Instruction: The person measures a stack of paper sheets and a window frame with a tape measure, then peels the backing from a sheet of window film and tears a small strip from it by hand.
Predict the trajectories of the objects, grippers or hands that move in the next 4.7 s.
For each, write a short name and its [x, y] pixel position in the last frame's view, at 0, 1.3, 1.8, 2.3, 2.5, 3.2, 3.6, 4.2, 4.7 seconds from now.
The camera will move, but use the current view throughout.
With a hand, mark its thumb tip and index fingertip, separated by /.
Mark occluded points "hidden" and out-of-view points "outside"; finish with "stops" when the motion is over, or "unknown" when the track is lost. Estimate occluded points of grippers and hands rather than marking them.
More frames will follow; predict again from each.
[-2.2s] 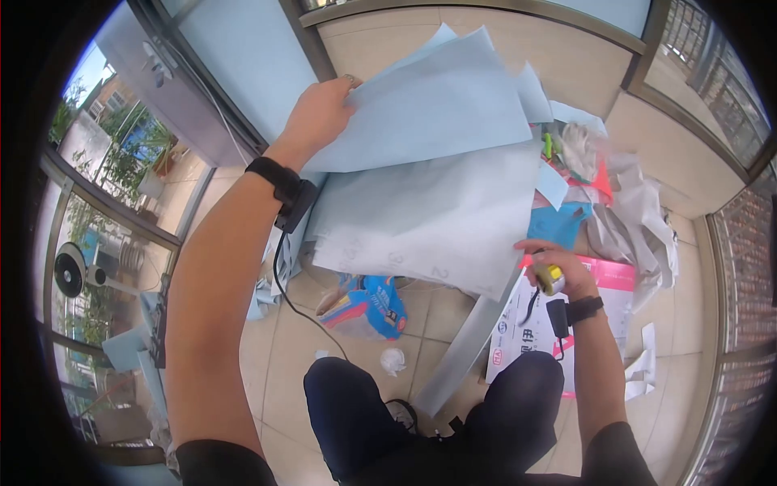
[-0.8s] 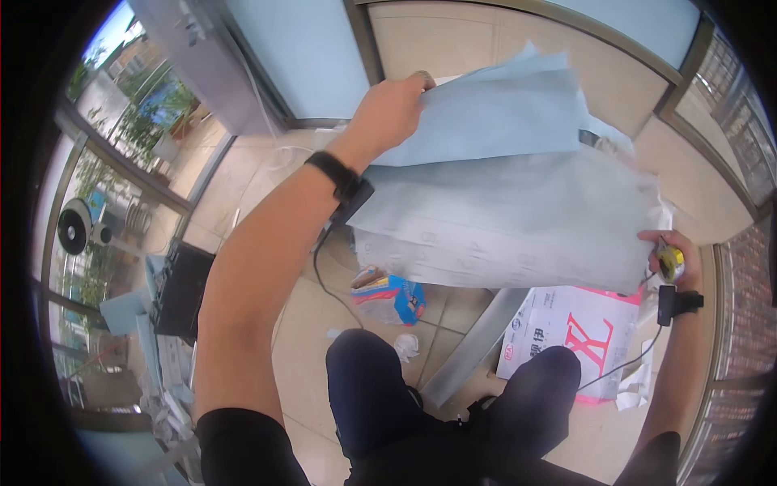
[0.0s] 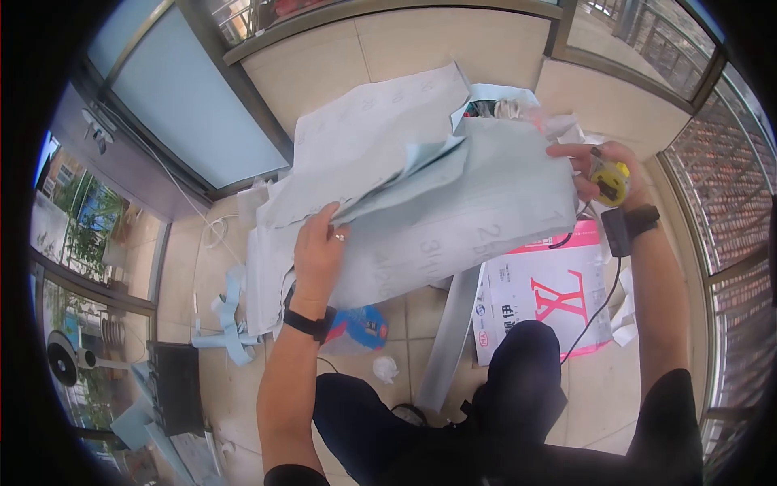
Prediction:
yellow tape measure: [609, 181] [733, 236] hidden hidden hidden [549, 238] [583, 173] [542, 241] [543, 269]
large pale blue window film sheet with numbered backing: [467, 213] [505, 234] [598, 213] [731, 182] [626, 13] [358, 303] [351, 245] [394, 200] [404, 202]
bunch of pale blue film offcuts with white backing: [376, 143] [398, 130] [384, 98] stops
left hand: [338, 232]/[335, 218] [321, 169]/[312, 178] unknown
right hand: [603, 149]/[555, 157] [738, 205]/[714, 202] unknown

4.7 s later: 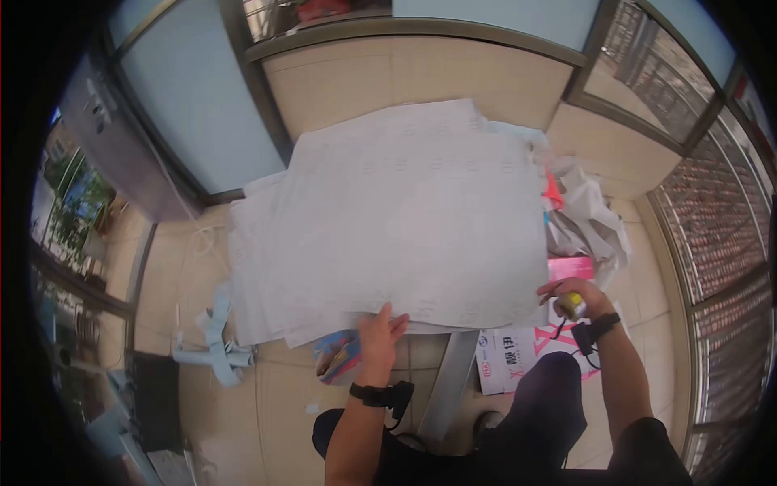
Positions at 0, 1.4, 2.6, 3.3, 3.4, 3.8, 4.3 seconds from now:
yellow tape measure: [571, 305] [532, 342] [582, 305] [577, 300] [575, 300] [579, 298] [545, 339]
left hand: [386, 303]/[383, 308] [367, 314]/[364, 308] [265, 306]/[269, 309] [268, 312]/[269, 308] [269, 310]/[270, 307] [274, 309]/[278, 311] [262, 300]/[268, 298]
right hand: [565, 288]/[548, 294] [502, 334]/[506, 325] [563, 295]/[578, 296] [558, 295]/[570, 295] [556, 292]/[567, 291] [558, 289]/[571, 289] [522, 333]/[534, 329]

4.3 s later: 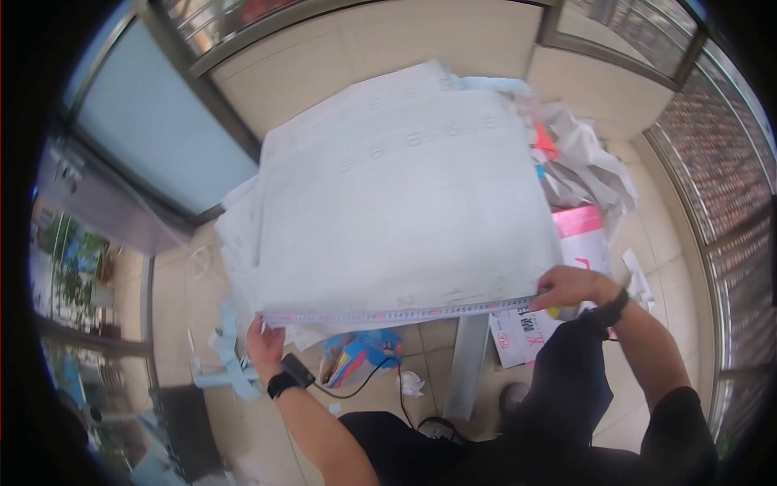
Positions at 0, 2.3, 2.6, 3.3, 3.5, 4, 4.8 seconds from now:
yellow tape measure: [559, 309] [399, 189] [399, 189] hidden hidden hidden hidden
large pale blue window film sheet with numbered backing: [407, 213] hidden [149, 478] outside hidden hidden hidden

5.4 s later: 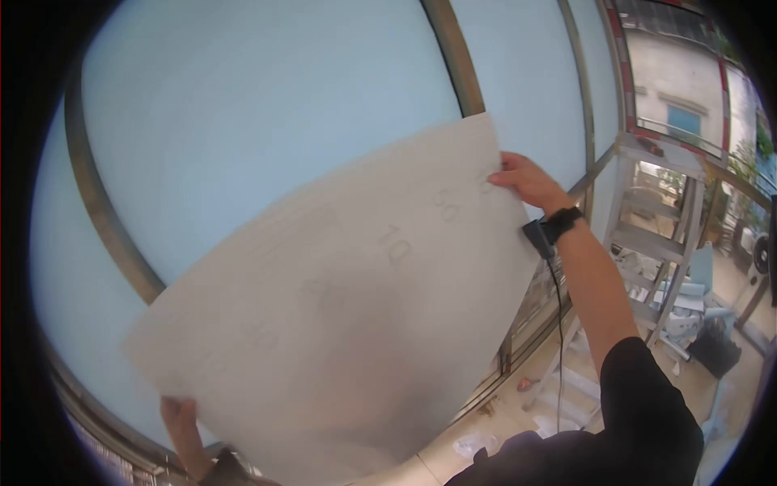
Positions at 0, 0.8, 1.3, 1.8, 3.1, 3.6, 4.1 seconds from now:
large pale blue window film sheet with numbered backing: [346, 310] [312, 281] [344, 246] [352, 243] [316, 388] outside outside
left hand: [182, 402]/[171, 384] [204, 332]/[202, 347] [203, 323]/[201, 340] [203, 322]/[199, 340] [238, 457]/[240, 471] outside outside
right hand: [497, 179]/[480, 154] [476, 145]/[489, 149] [466, 144]/[473, 139] [468, 145]/[468, 133] [425, 399]/[418, 382] outside outside

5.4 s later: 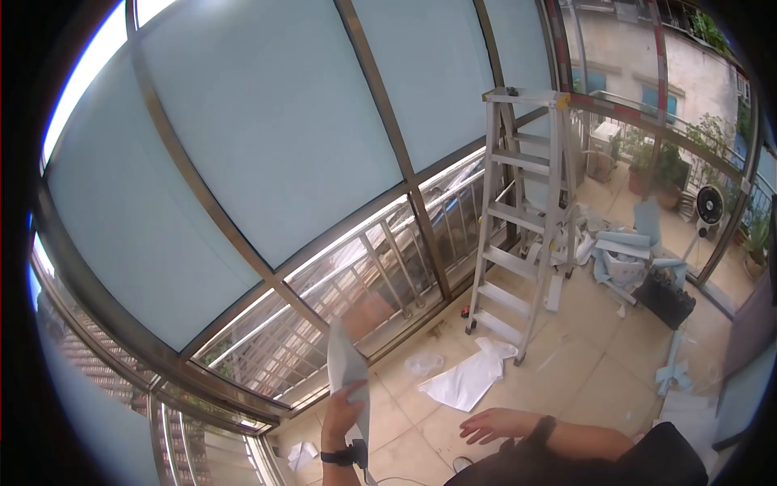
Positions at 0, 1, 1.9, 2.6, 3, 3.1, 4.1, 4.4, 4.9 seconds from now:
large pale blue window film sheet with numbered backing: [348, 377] hidden hidden [474, 409] [562, 350] [573, 341] [659, 245] [650, 216] [641, 179]

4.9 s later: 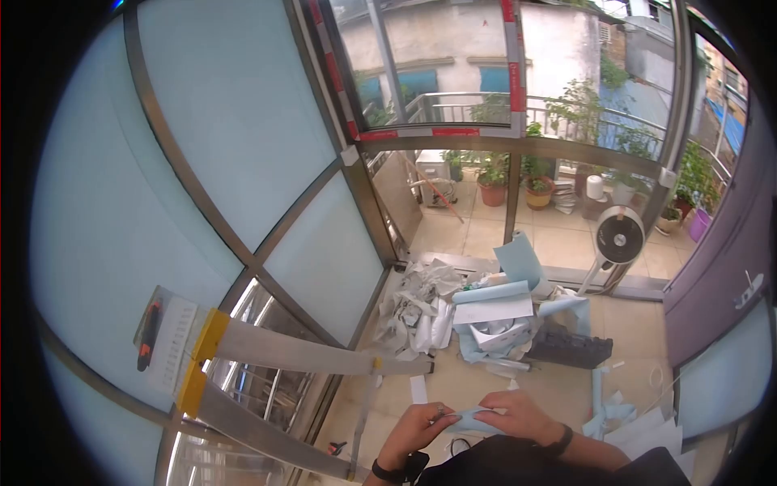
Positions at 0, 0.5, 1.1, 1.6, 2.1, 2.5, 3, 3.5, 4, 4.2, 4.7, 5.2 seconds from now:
large pale blue window film sheet with numbered backing: [471, 422] [435, 360] [448, 410] [453, 465] outside outside outside outside [427, 485] outside outside [415, 463]
left hand: [455, 419]/[455, 416] [422, 387]/[419, 381] [439, 465]/[434, 461] outside outside outside unknown
right hand: [478, 417]/[479, 413] [454, 344]/[453, 346] [467, 358]/[464, 358] [438, 403]/[435, 406] [379, 434]/[381, 436] [391, 452]/[393, 453] [403, 461]/[400, 461] [414, 459]/[411, 458] [408, 467]/[408, 465] [406, 471]/[408, 468] outside [387, 429]/[375, 426]

